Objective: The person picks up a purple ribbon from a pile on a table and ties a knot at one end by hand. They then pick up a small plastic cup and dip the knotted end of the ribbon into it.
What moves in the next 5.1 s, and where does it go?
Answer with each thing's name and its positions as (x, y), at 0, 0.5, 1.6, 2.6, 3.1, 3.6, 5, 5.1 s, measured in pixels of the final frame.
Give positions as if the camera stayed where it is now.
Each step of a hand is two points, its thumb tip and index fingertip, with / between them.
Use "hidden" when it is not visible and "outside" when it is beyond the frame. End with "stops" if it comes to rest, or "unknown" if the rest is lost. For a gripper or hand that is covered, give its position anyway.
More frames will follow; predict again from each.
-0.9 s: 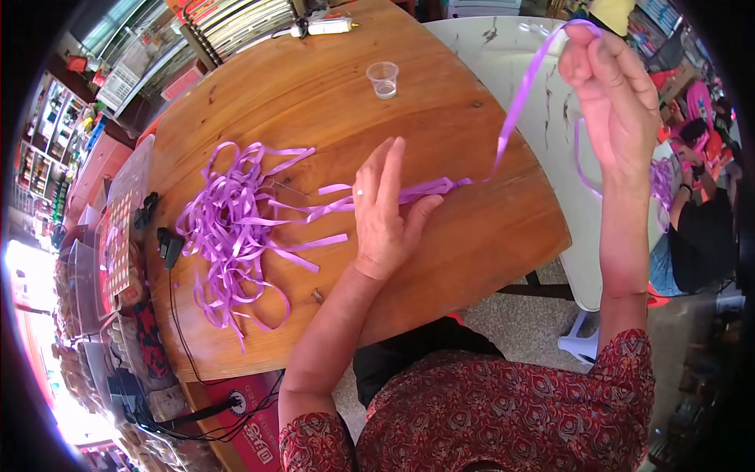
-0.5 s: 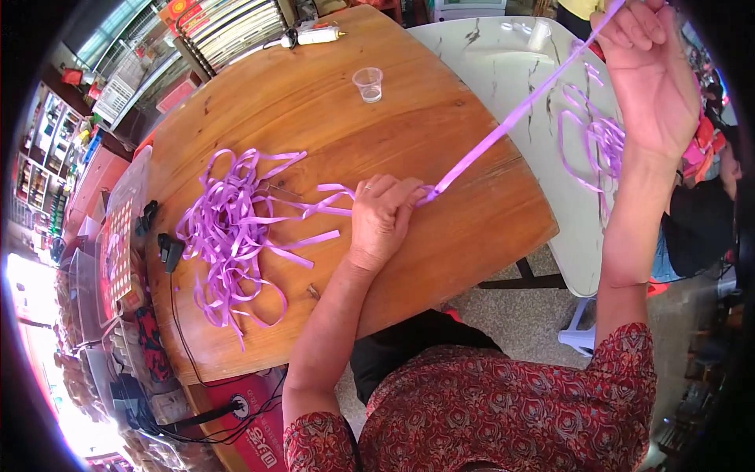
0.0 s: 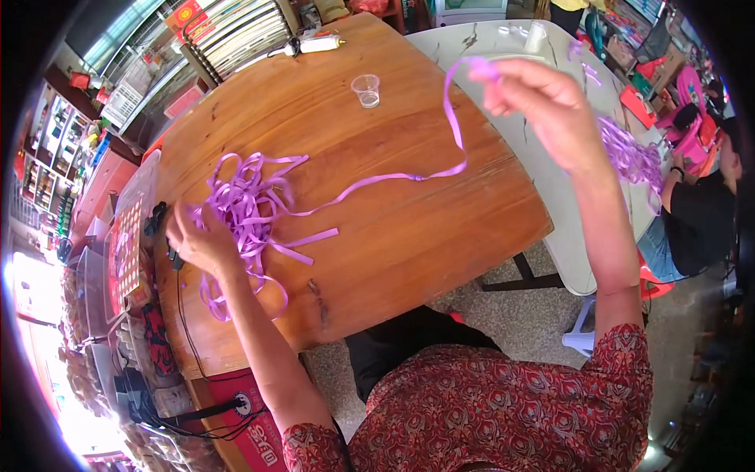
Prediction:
purple ribbon strand: (415, 177) (440, 228) (430, 229) stops
small clear plastic cup: (367, 91) (367, 91) (367, 91) (348, 135) (352, 152) (368, 157) (375, 85) (374, 82)
left hand: (209, 201)/(193, 197) (418, 149)/(432, 140) (399, 185)/(400, 184) (328, 156)/(344, 145) (332, 160)/(353, 156) (348, 162)/(371, 161) (350, 167)/(354, 154) (352, 168)/(355, 153)
right hand: (504, 84)/(476, 72) (438, 154)/(442, 149) (414, 176)/(401, 162) (352, 156)/(358, 149) (354, 149)/(352, 145) (367, 170)/(372, 170) (374, 89)/(369, 65) (370, 88)/(367, 64)

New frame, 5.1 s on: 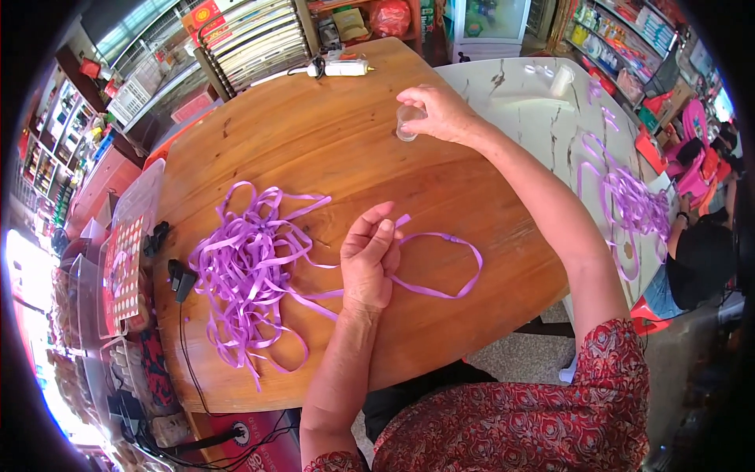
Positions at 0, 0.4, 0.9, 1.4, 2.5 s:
purple ribbon strand: (465, 290) (464, 288) (463, 290) (462, 291) (448, 297)
left hand: (387, 222)/(389, 205) (392, 222)/(382, 198) (403, 230)/(387, 199) (417, 235)/(412, 215) (417, 233)/(415, 222)
right hand: (404, 129)/(402, 100) (401, 131)/(399, 108) (415, 244)/(403, 229) (439, 233)/(437, 226) (431, 235)/(418, 223)

